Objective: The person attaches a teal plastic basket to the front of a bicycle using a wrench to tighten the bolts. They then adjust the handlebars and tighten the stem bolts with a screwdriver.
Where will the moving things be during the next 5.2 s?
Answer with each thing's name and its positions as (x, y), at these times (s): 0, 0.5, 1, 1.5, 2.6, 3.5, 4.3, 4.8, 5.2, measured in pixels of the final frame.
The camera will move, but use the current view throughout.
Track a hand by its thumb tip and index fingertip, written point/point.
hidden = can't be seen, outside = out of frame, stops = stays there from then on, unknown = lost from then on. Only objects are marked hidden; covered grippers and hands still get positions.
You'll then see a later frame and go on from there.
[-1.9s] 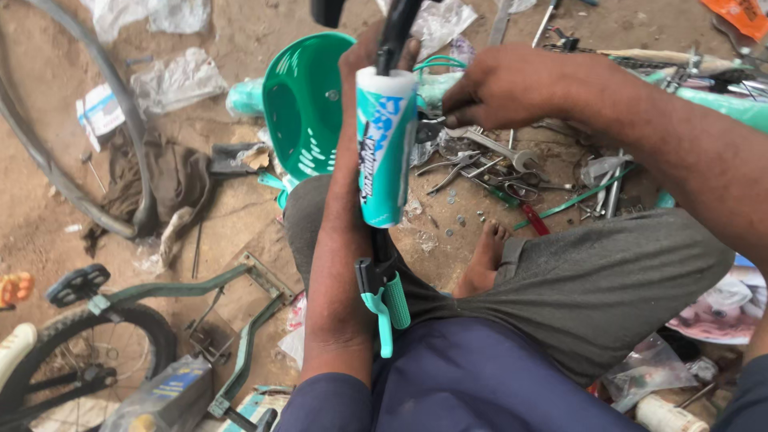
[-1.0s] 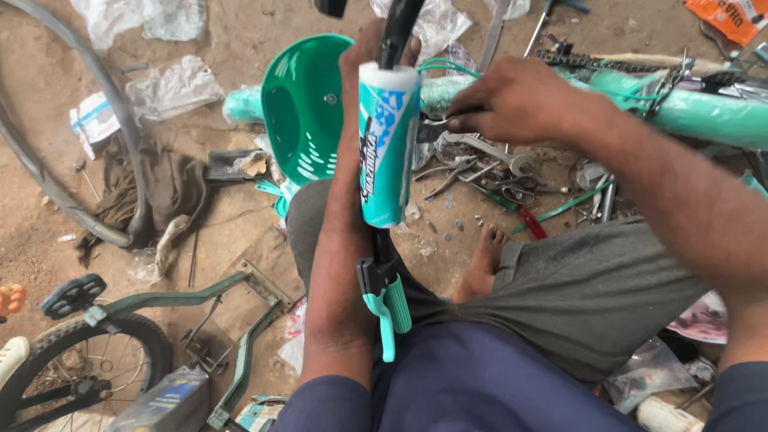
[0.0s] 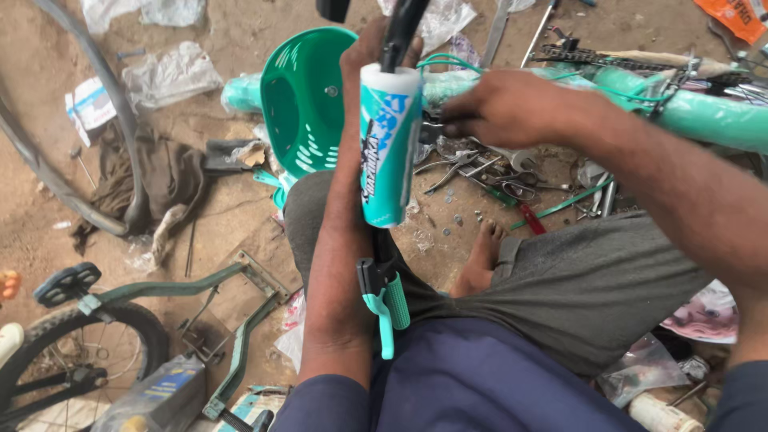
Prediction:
teal children's bicycle with basket: (450, 86) (451, 89) (449, 91) (451, 84) (441, 93) (453, 101) (443, 94) (454, 91) (433, 97)
flat metal wrench: (437, 126) (433, 164) (451, 141) (451, 134) (438, 110) (451, 162) (439, 131) (427, 163) (436, 125)
left hand: (421, 43)/(404, 43) (420, 38)/(400, 30) (420, 52)/(404, 40) (418, 37)/(402, 26) (420, 39)/(409, 40) (423, 47)/(401, 35) (418, 49)/(401, 44) (423, 40)/(413, 31) (419, 46)/(401, 38)
right hand: (464, 137)/(453, 130) (434, 172)/(425, 157) (444, 148)/(437, 139) (458, 152)/(453, 135) (461, 121)/(457, 108) (446, 146)/(439, 137) (466, 132)/(450, 122) (433, 172)/(426, 166) (461, 123)/(452, 113)

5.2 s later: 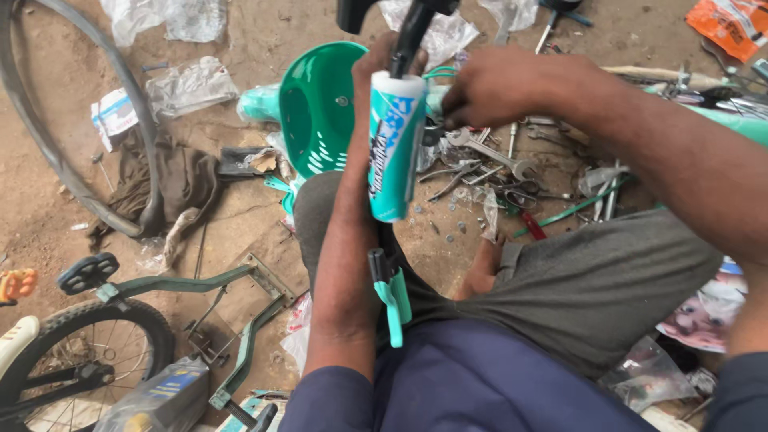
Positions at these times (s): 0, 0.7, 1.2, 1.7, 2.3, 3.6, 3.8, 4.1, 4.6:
teal children's bicycle with basket: (437, 98) (459, 100) (462, 105) (457, 102) (457, 97) (453, 98) (453, 99) (447, 102) (456, 99)
flat metal wrench: (439, 127) (464, 151) (446, 170) (448, 134) (433, 163) (434, 171) (435, 172) (444, 132) (430, 162)
right hand: (463, 125)/(455, 116) (464, 163)/(460, 150) (436, 162)/(434, 156) (464, 142)/(457, 132) (439, 167)/(432, 165) (428, 169)/(421, 169) (438, 176)/(428, 169) (460, 134)/(458, 125) (432, 172)/(427, 167)

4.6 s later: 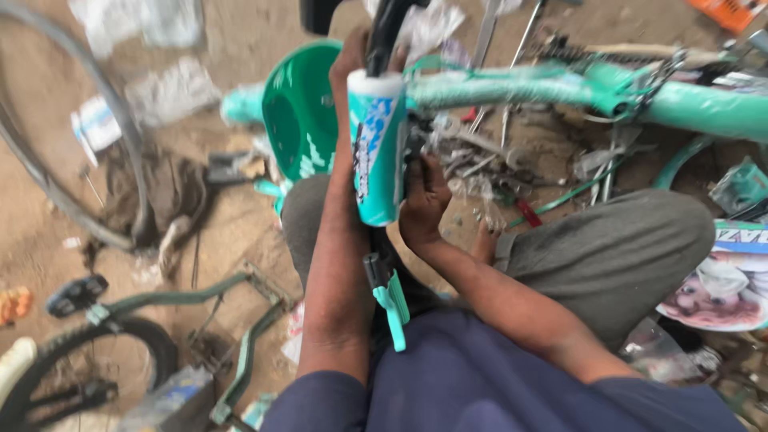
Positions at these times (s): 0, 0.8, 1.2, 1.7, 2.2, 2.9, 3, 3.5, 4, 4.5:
teal children's bicycle with basket: (439, 90) (441, 84) (442, 91) (442, 90) (444, 96) (439, 88) (439, 87) (437, 97) (436, 75) (444, 97)
flat metal wrench: (416, 156) (433, 126) (436, 159) (438, 150) (440, 139) (433, 139) (432, 138) (428, 138) (418, 154) (430, 140)
right hand: (419, 166)/(414, 161) (443, 136)/(431, 126) (422, 183)/(425, 186) (397, 173)/(387, 169) (451, 148)/(451, 137) (401, 173)/(401, 160) (400, 180)/(394, 167) (443, 141)/(446, 132) (417, 164)/(412, 162) (441, 154)/(441, 146)

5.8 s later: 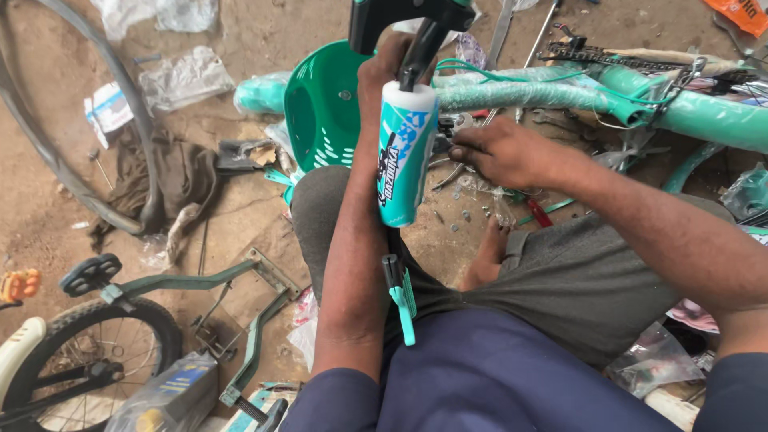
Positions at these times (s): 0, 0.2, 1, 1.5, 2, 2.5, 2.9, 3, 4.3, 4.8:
teal children's bicycle with basket: (462, 94) (463, 85) (469, 99) (468, 86) (464, 90) (467, 85) (469, 88) (467, 92) (487, 91) (481, 83)
flat metal wrench: (451, 145) (455, 148) (447, 177) (447, 153) (432, 183) (450, 140) (447, 172) (447, 171) (459, 152) (453, 156)
left hand: (431, 58)/(417, 43) (425, 66)/(417, 41) (428, 59)/(412, 40) (422, 77)/(413, 51) (428, 54)/(411, 36) (421, 73)/(412, 56) (409, 75)/(404, 75) (418, 76)/(405, 59) (411, 91)/(404, 79) (417, 69)/(394, 45)
right hand: (455, 157)/(458, 155) (449, 162)/(454, 152) (438, 172)/(435, 166) (444, 167)/(440, 174) (427, 179)/(420, 164) (452, 156)/(445, 150) (444, 167)/(436, 156) (436, 172)/(428, 160) (459, 165)/(444, 155) (444, 152)/(436, 137)

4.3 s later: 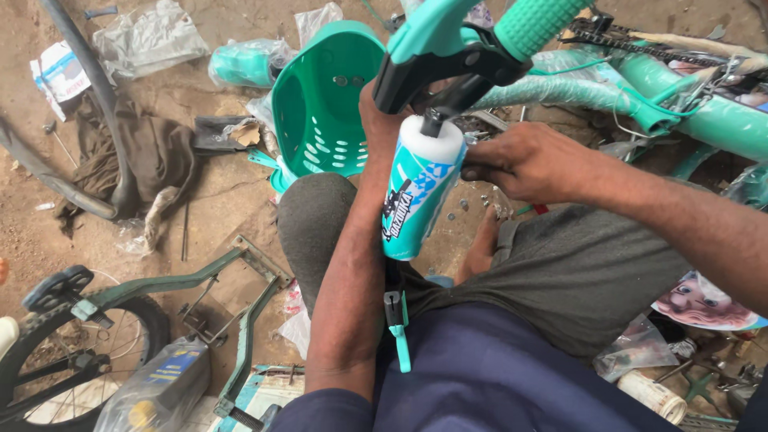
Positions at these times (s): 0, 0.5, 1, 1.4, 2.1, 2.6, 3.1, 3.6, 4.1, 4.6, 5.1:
teal children's bicycle with basket: (504, 92) (499, 87) (472, 42) (452, 33) (474, 28) (480, 2) outside outside (498, 56) (413, 122) outside
left hand: (417, 87)/(410, 72) (427, 65)/(401, 35) outside (379, 6)/outside (363, 201)/(368, 160) (367, 215)/(400, 158) (446, 198)/(387, 104) (446, 194)/(388, 103) (448, 219)/(381, 136) (440, 225)/(378, 124) (450, 172)/(409, 122)
right hand: (469, 180)/(453, 167) (453, 165)/(446, 148) (480, 73)/(486, 33) (477, 45)/(476, 29) (474, 40)/(482, 19) (470, 13)/outside (467, 5)/outside outside (497, 53)/(488, 37) (453, 134)/(452, 117) (484, 96)/(480, 90)

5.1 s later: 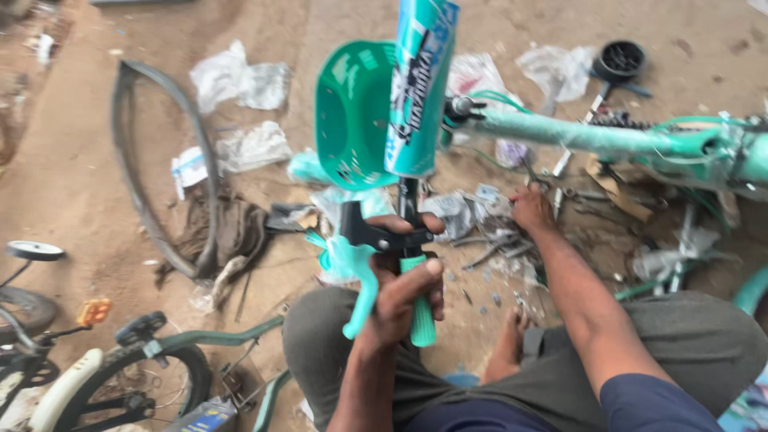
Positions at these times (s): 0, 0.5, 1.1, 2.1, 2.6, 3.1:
teal children's bicycle with basket: (486, 121) (480, 93) (490, 112) (470, 89) (462, 141) (478, 140)
thin metal screwdriver tool: hidden hidden (497, 197) (496, 57) (552, 113) hidden
left hand: (435, 264)/(408, 222) (390, 180)/(409, 151) (417, 145)/(427, 133) (465, 172)/(441, 139) (398, 198)/(430, 174) (443, 224)/(456, 207)
right hand: (515, 201)/(511, 196) (513, 207)/(521, 202) (518, 176)/(527, 173) (481, 70)/(492, 51) (528, 111)/(518, 113) (526, 104)/(524, 109)

